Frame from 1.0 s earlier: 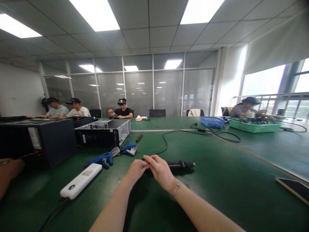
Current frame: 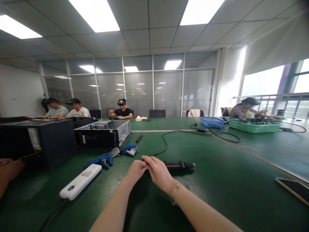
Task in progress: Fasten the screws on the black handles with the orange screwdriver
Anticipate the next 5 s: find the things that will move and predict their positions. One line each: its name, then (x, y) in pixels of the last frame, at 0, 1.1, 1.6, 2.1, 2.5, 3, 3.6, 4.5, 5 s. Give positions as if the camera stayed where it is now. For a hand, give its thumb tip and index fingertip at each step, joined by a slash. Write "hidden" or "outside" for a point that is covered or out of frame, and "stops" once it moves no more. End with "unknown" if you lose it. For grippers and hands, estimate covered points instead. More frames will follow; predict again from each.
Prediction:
orange-handled screwdriver: (147, 163) (148, 164) (146, 164) (147, 164) (160, 160) (179, 169) (170, 187) (171, 190) (171, 190)
black corded electric driver body: (175, 167) (175, 167) (175, 167) (175, 166) (181, 167) (168, 167) stops
black handle cover: (171, 164) (172, 164) (171, 164) (171, 164) (153, 166) (163, 164) stops
left hand: (146, 167)/(148, 171) (146, 167)/(148, 171) (146, 167)/(147, 171) (147, 167)/(149, 170) (149, 167)/(151, 166) (154, 176)/(154, 163) (155, 174)/(154, 164) (153, 174)/(154, 166) (154, 172)/(153, 161)
right hand: (150, 166)/(142, 157) (149, 166)/(143, 158) (149, 168)/(142, 159) (151, 166)/(143, 156) (160, 163)/(155, 150) (180, 175)/(175, 162) (172, 197)/(163, 174) (175, 169)/(172, 163) (175, 168)/(172, 161)

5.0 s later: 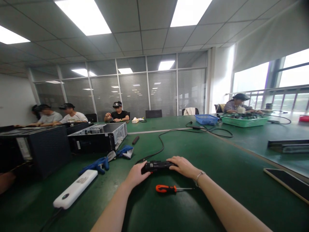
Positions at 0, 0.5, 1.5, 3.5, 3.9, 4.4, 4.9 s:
black corded electric driver body: (165, 167) (178, 159) (224, 159) (213, 156) (179, 159) (155, 170) (154, 170)
black handle cover: (160, 164) (173, 156) (197, 154) (161, 175) (162, 176) (155, 175) (153, 166)
left hand: (149, 173)/(148, 162) (147, 170)/(146, 161) (148, 173)/(149, 169) (152, 179)/(151, 172) (152, 180)/(152, 173) (153, 181)/(152, 171) (147, 171)/(149, 164)
right hand: (170, 167)/(167, 161) (183, 162)/(182, 158) (205, 158)/(208, 159) (218, 162)/(216, 160) (186, 163)/(182, 157) (157, 168)/(155, 164) (161, 172)/(155, 164)

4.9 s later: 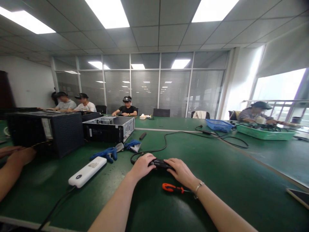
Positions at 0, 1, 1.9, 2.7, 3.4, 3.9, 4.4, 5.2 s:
left hand: (155, 166)/(157, 160) (153, 167)/(154, 156) (154, 169)/(155, 157) (154, 168)/(156, 156) (144, 166)/(153, 156) (141, 166)/(149, 158) (143, 168)/(151, 158) (145, 169)/(152, 158)

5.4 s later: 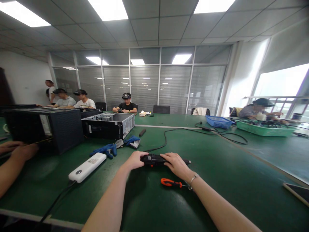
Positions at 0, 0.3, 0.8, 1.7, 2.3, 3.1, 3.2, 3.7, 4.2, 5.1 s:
orange-handled screwdriver: (171, 183) (171, 183) (171, 183) (171, 183) (171, 183) (171, 183) (171, 183) (171, 183) (171, 183) (174, 151)
black corded electric driver body: (161, 162) (161, 162) (161, 162) (162, 162) (163, 162) (163, 161) (164, 161) (164, 162) (161, 163) (168, 164)
black handle cover: (156, 158) (157, 158) (157, 159) (157, 158) (159, 158) (160, 158) (160, 158) (160, 158) (159, 160) (164, 161)
left hand: (142, 165)/(150, 155) (146, 167)/(150, 155) (148, 168)/(151, 156) (145, 164)/(149, 153) (149, 165)/(152, 156) (152, 164)/(152, 155) (152, 164)/(152, 155) (152, 165)/(153, 156) (153, 166)/(155, 155) (160, 168)/(160, 156)
right hand: (165, 163)/(160, 156) (165, 163)/(160, 156) (165, 163)/(160, 156) (166, 162)/(161, 155) (169, 162)/(163, 155) (169, 162)/(164, 155) (169, 162)/(164, 155) (169, 164)/(164, 156) (166, 163)/(164, 159) (173, 155)/(172, 147)

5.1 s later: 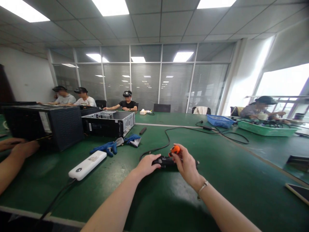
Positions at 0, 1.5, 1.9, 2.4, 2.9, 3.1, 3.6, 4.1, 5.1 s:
orange-handled screwdriver: (175, 150) (167, 158) (167, 159) (167, 158) (166, 159) (167, 160) (167, 157) (167, 159) (173, 152)
right hand: (175, 154)/(174, 146) (168, 162)/(164, 152) (167, 162)/(164, 152) (168, 163)/(164, 152) (167, 164)/(164, 153) (168, 163)/(164, 153) (169, 163)/(166, 151) (168, 164)/(164, 153) (172, 157)/(172, 145)

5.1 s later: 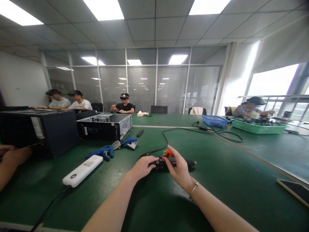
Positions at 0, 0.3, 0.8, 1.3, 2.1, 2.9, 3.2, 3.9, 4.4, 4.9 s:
orange-handled screwdriver: (168, 153) (171, 151) (173, 149) (176, 146) (177, 146) (176, 147) (176, 146) (167, 145) (166, 144) (168, 145)
right hand: (168, 159)/(168, 147) (169, 155)/(173, 143) (171, 153)/(175, 141) (173, 149)/(178, 138) (174, 149)/(180, 138) (174, 149)/(180, 139) (174, 149)/(180, 138) (167, 149)/(166, 137) (165, 150)/(164, 137) (167, 149)/(167, 137)

